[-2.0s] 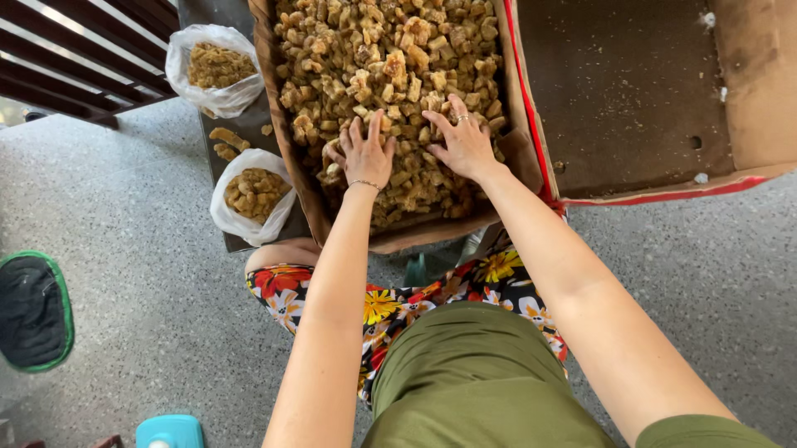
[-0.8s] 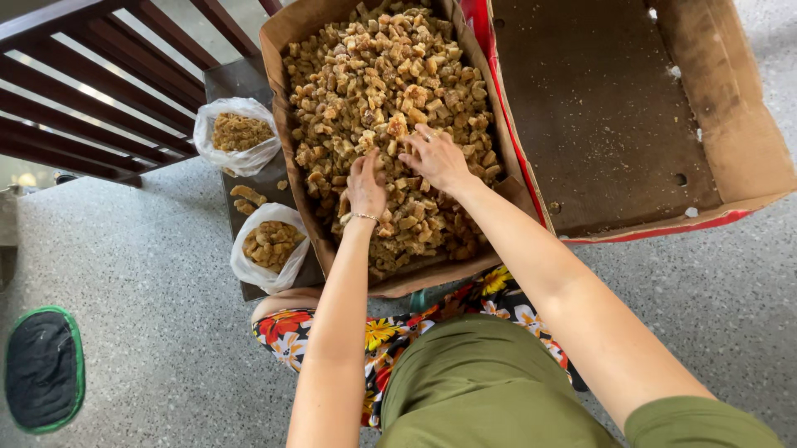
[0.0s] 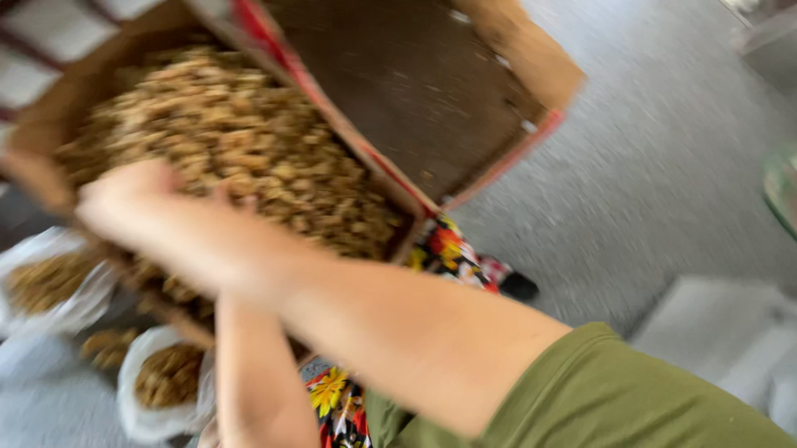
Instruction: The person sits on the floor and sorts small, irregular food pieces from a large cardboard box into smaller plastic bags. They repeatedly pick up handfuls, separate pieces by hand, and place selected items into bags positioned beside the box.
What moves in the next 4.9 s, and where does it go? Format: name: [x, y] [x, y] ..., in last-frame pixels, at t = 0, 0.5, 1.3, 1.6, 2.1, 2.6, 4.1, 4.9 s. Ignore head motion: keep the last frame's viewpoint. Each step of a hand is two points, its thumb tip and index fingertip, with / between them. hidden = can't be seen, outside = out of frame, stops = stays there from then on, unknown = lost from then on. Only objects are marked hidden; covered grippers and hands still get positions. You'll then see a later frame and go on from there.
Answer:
first handful of golden fried food pieces: hidden hidden hidden [406, 158] [407, 166] [404, 171] [467, 193] [405, 184]
left hand: [228, 196]/[196, 183] [135, 171]/[90, 162] [382, 140]/[371, 139] [382, 157]/[391, 157] [404, 175]/[399, 160] [386, 171]/[395, 166] [413, 139]/[418, 122] [394, 177]/[394, 180]
right hand: [240, 174]/[243, 167] [242, 138]/[246, 130] [417, 137]/[411, 109] [422, 154]/[417, 135] [415, 174]/[412, 161] [429, 170]/[415, 164] [470, 169]/[459, 170] [409, 184]/[406, 189]

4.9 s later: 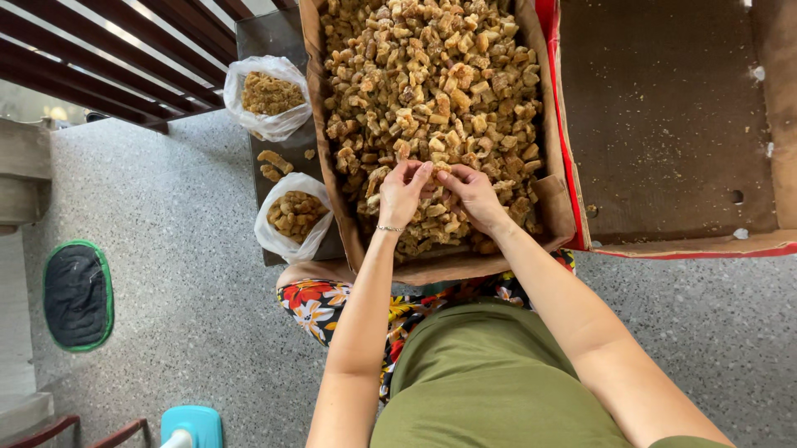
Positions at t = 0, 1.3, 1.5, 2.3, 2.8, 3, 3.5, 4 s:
first handful of golden fried food pieces: [438, 173] [439, 172] [439, 172] [436, 165] [438, 168] [438, 170] [440, 175] [452, 184]
left hand: [428, 165]/[427, 168] [438, 183]/[428, 164] [439, 183]/[428, 163] [428, 172]/[430, 156] [434, 174]/[433, 156] [431, 173]/[431, 161] [423, 169]/[433, 165] [410, 162]/[422, 177]
right hand: [442, 174]/[438, 178] [442, 177]/[437, 165] [447, 177]/[440, 166] [450, 180]/[443, 154] [447, 166]/[440, 175] [447, 166]/[438, 177] [449, 162]/[436, 180] [448, 167]/[438, 165]

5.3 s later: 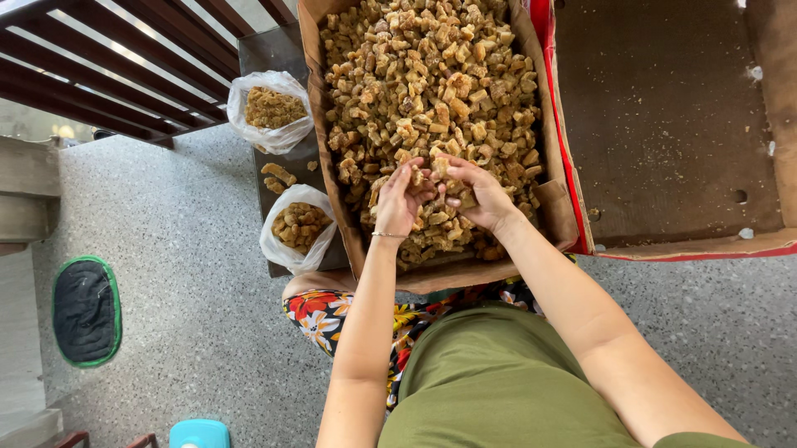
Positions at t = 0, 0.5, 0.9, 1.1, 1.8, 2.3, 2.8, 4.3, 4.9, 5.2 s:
first handful of golden fried food pieces: [456, 187] [462, 178] [459, 182] [457, 187] [446, 181] [455, 186] [481, 174] [643, 120] stops
clump of golden fried food pieces: hidden hidden hidden hidden hidden hidden hidden [424, 179] [411, 191] [416, 190]
left hand: [404, 166]/[421, 160] [448, 186]/[443, 165] [429, 174]/[438, 167] [432, 178]/[430, 159] [440, 181]/[434, 162] [424, 172]/[425, 157] [408, 169]/[406, 154] [434, 180]/[418, 152] [419, 197]/[413, 179] [404, 191]/[403, 172]
right hand: [451, 169]/[436, 154] [474, 143]/[457, 153] [465, 151]/[452, 157] [455, 162]/[443, 169] [447, 172]/[440, 175] [468, 153]/[443, 153] [485, 138]/[477, 149] [448, 176]/[447, 166] [424, 143]/[428, 120] [437, 129]/[430, 127]

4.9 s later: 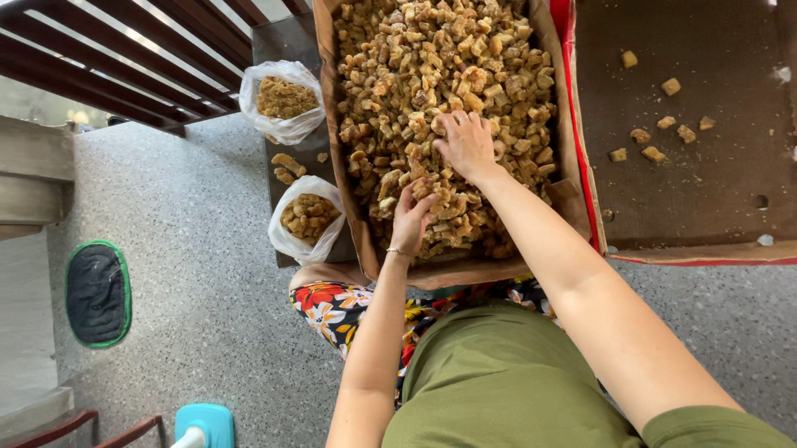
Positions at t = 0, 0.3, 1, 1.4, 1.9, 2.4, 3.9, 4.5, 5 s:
clump of golden fried food pieces: [422, 189] [429, 188] [440, 190] [441, 185] [443, 194] [435, 185] [444, 190] [433, 194] [436, 192]
second handful of golden fried food pieces: hidden hidden hidden hidden [479, 178] [466, 187] [480, 182] [474, 192] [466, 192]
left hand: [431, 196]/[425, 178] [416, 189]/[416, 170] [428, 188]/[434, 162] [437, 182]/[441, 169] [432, 178]/[440, 169] [434, 171]/[429, 166] [454, 184]/[456, 180] [424, 174]/[436, 168] [429, 175]/[432, 167]
right hand: [438, 142]/[443, 119] [452, 128]/[444, 126] [477, 155]/[473, 155] [446, 183]/[443, 165] [481, 160]/[466, 161] [453, 181]/[446, 177] [497, 154]/[477, 154] [473, 167]/[461, 171] [464, 168]/[454, 171]

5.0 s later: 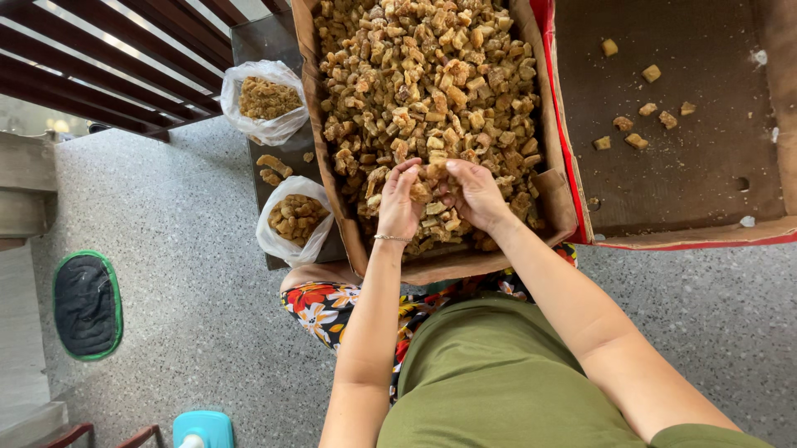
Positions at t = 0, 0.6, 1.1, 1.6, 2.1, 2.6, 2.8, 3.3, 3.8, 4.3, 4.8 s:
clump of golden fried food pieces: [422, 188] [429, 181] [422, 178] [435, 188] [402, 189] [410, 190] [423, 178] [433, 181] [421, 178] [418, 176] [408, 178]
second handful of golden fried food pieces: [452, 187] [460, 177] [461, 174] [460, 176] [462, 175] [465, 184] [458, 189] [452, 188] [454, 188] [454, 181] [451, 190]
left hand: [413, 171]/[417, 163] [431, 173]/[433, 170] [427, 176]/[417, 167] [447, 174]/[444, 161] [375, 170]/[404, 174] [390, 167]/[412, 167] [420, 169]/[431, 164] [439, 186]/[431, 158] [422, 179]/[418, 158] [416, 176]/[419, 166] [438, 179]/[442, 162]
right hand: [449, 163]/[438, 166] [453, 172]/[442, 170] [441, 172]/[442, 169] [483, 146]/[446, 154] [496, 152]/[455, 148] [463, 160]/[455, 155] [457, 154]/[443, 163] [446, 163]/[436, 166] [460, 152]/[439, 166] [434, 177]/[428, 172] [458, 149]/[436, 161]

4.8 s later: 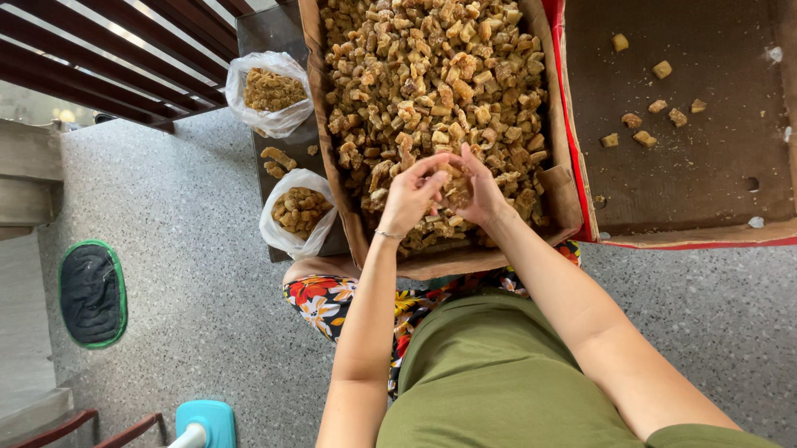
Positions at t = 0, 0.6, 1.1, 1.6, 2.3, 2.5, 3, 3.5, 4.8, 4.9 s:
clump of golden fried food pieces: [412, 173] [401, 175] [418, 166] [427, 174] [424, 169] [428, 167] [424, 168] [434, 164] [432, 172] [433, 171]
left hand: [443, 174]/[447, 157] [380, 160]/[398, 161] [415, 168]/[419, 159] [429, 184]/[422, 166] [417, 166]/[417, 155] [419, 166]/[423, 156] [417, 177]/[420, 159] [429, 179]/[428, 154] [429, 174]/[427, 166] [429, 175]/[426, 165]
right hand: [464, 144]/[441, 156] [475, 152]/[457, 162] [467, 145]/[450, 162] [435, 170]/[426, 167] [449, 158]/[434, 162] [437, 167]/[431, 165] [462, 156]/[444, 155] [465, 152]/[445, 154] [438, 174]/[436, 176] [438, 175]/[436, 175]

